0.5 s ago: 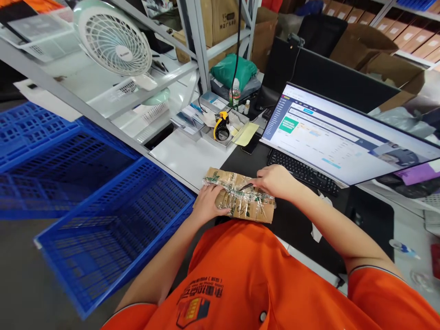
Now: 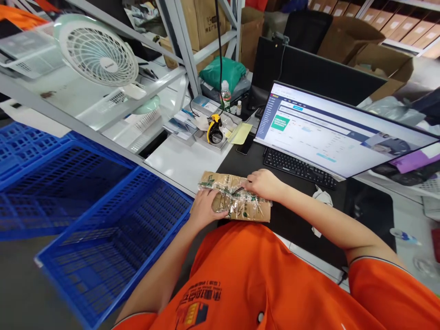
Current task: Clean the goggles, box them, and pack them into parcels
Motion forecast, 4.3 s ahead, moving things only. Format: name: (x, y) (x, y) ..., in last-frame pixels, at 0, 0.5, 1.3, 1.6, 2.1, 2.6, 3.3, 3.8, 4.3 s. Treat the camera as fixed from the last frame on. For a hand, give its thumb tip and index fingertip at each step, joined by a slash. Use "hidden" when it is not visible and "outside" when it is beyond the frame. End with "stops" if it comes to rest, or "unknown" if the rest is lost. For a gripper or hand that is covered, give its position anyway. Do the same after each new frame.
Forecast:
taped cardboard box: (236, 197) (238, 197) (237, 196) (237, 197) (241, 199) (245, 196) (242, 198) (230, 202) (231, 205)
black utility knife: (245, 188) (252, 187) (251, 186) (259, 190) (273, 200) (271, 223) (273, 220) (273, 209) (280, 213)
left hand: (225, 211)/(220, 194) (225, 209)/(220, 191) (227, 205)/(221, 188) (230, 205)/(224, 190) (230, 216)/(227, 201) (228, 189)/(230, 187) (220, 185)/(220, 183) (192, 182)/(194, 179) (207, 193)/(215, 179)
right hand: (246, 188)/(245, 187) (252, 188)/(250, 186) (254, 188)/(255, 186) (261, 190)/(259, 188) (263, 216)/(267, 209) (263, 231)/(270, 232) (274, 223)/(261, 228) (269, 216)/(266, 220) (267, 228)/(272, 216)

